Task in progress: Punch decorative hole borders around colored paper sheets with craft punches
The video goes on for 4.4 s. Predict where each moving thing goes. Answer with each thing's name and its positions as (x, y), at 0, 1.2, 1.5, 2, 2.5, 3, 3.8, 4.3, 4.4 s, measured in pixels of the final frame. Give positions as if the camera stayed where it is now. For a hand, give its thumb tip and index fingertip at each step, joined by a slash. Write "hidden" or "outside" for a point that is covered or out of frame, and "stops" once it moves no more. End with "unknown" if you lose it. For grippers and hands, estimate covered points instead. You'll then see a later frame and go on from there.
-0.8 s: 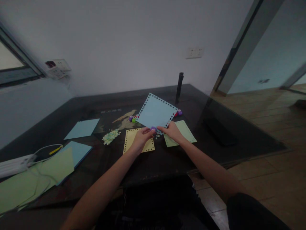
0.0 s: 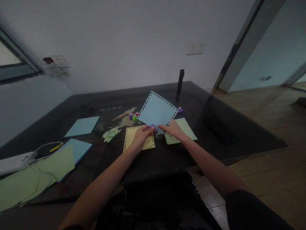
right hand: (158, 126)/(158, 118) (159, 126)/(158, 116) (159, 126)/(157, 118) (158, 126)/(157, 119) (158, 127)/(157, 119) (158, 126)/(157, 120) (159, 125)/(159, 114) (161, 123)/(161, 112) (161, 123)/(162, 112)

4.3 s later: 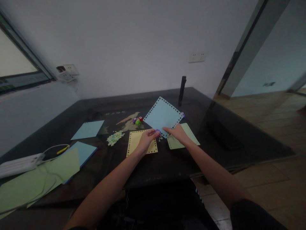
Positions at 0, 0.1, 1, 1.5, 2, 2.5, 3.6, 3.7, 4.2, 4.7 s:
blue paper sheet with punched border: (163, 117) (164, 117) (169, 113) (188, 106) (195, 114) (193, 116) (180, 128) (181, 130) (181, 135) (181, 135)
purple craft punch: (157, 132) (158, 132) (159, 138) (159, 132) (160, 115) (163, 118) hidden hidden (164, 120) (164, 120)
left hand: (160, 132)/(161, 131) (161, 133)/(161, 131) (159, 143)/(163, 132) (160, 131)/(159, 128) (160, 119)/(161, 121) (165, 119)/(164, 121) (166, 131)/(165, 127) (167, 132)/(167, 131) (169, 136)/(170, 136) (169, 136)/(170, 134)
right hand: (164, 128)/(164, 117) (164, 128)/(165, 117) (168, 124)/(171, 114) (187, 119)/(188, 111) (199, 123)/(199, 121) (199, 124)/(198, 122) (191, 129)/(192, 126) (192, 130)/(192, 126) (192, 135)/(190, 129) (193, 133)/(192, 129)

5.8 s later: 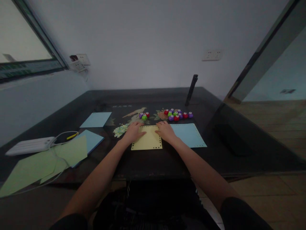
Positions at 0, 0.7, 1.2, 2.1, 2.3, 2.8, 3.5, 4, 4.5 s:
yellow paper sheet with punched border: (147, 137) (147, 137) (147, 136) (154, 122) (154, 122) (138, 109) (126, 106) (130, 106) (147, 106)
green craft punch: (144, 118) (144, 118) (144, 118) (144, 118) (144, 118) (144, 118) (144, 118) (145, 117) (166, 121)
left hand: (145, 132)/(144, 125) (145, 132)/(145, 125) (145, 132)/(144, 126) (148, 132)/(150, 130) (149, 134)/(151, 131) (140, 122)/(141, 121) (134, 117)/(134, 116) (137, 118)/(137, 117) (154, 121)/(153, 119)
right hand: (156, 131)/(156, 125) (157, 131)/(156, 126) (157, 130)/(156, 126) (164, 116)/(163, 115) (163, 116)/(163, 115) (165, 112)/(163, 115) (144, 118)/(147, 117) (143, 119)/(146, 117) (165, 124)/(166, 118)

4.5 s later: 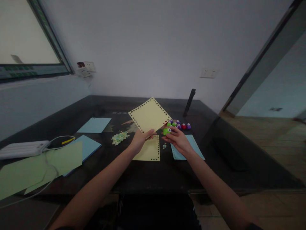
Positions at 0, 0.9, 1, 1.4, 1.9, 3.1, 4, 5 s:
yellow paper sheet with punched border: (150, 116) (155, 119) (155, 119) (156, 119) (156, 119) (162, 122) stops
left hand: (154, 130)/(154, 128) (160, 134)/(160, 136) (160, 134)/(160, 136) (160, 135)/(160, 137) (160, 135)/(160, 138) (161, 138)/(160, 143) stops
right hand: (166, 135)/(166, 129) (170, 136)/(170, 133) (170, 136)/(170, 133) stops

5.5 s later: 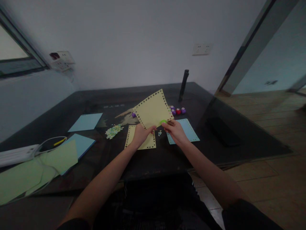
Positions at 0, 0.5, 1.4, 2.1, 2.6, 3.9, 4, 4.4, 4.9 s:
yellow paper sheet with punched border: (154, 110) (154, 109) (154, 110) (154, 110) (154, 111) (146, 106) stops
right hand: (161, 124)/(164, 122) (161, 124)/(163, 122) (162, 124)/(164, 122) (162, 124)/(165, 123) (162, 124)/(164, 123) (167, 117)/(163, 122) (168, 116)/(163, 122) (161, 122)/(162, 128) (161, 123)/(162, 125)

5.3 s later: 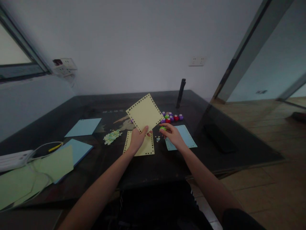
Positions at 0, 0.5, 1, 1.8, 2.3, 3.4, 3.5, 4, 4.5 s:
yellow paper sheet with punched border: (145, 113) (151, 119) (154, 123) (159, 126) (168, 127) (178, 138) (179, 138) stops
green craft punch: (163, 129) (178, 109) (176, 112) stops
left hand: (147, 127)/(150, 134) (150, 130)/(150, 129) (152, 131)/(152, 129) (155, 133)/(156, 132) (157, 129)/(157, 132) (167, 139)/(169, 140) (167, 139)/(168, 140) (167, 138)/(169, 136) (137, 135)/(136, 131)
right hand: (160, 130)/(160, 126) (178, 106)/(178, 106) (174, 110)/(175, 112) (170, 124)/(171, 122) (178, 125)/(178, 121) (187, 134)/(186, 128) (187, 135)/(186, 128) (187, 131)/(185, 128) (152, 132)/(152, 128)

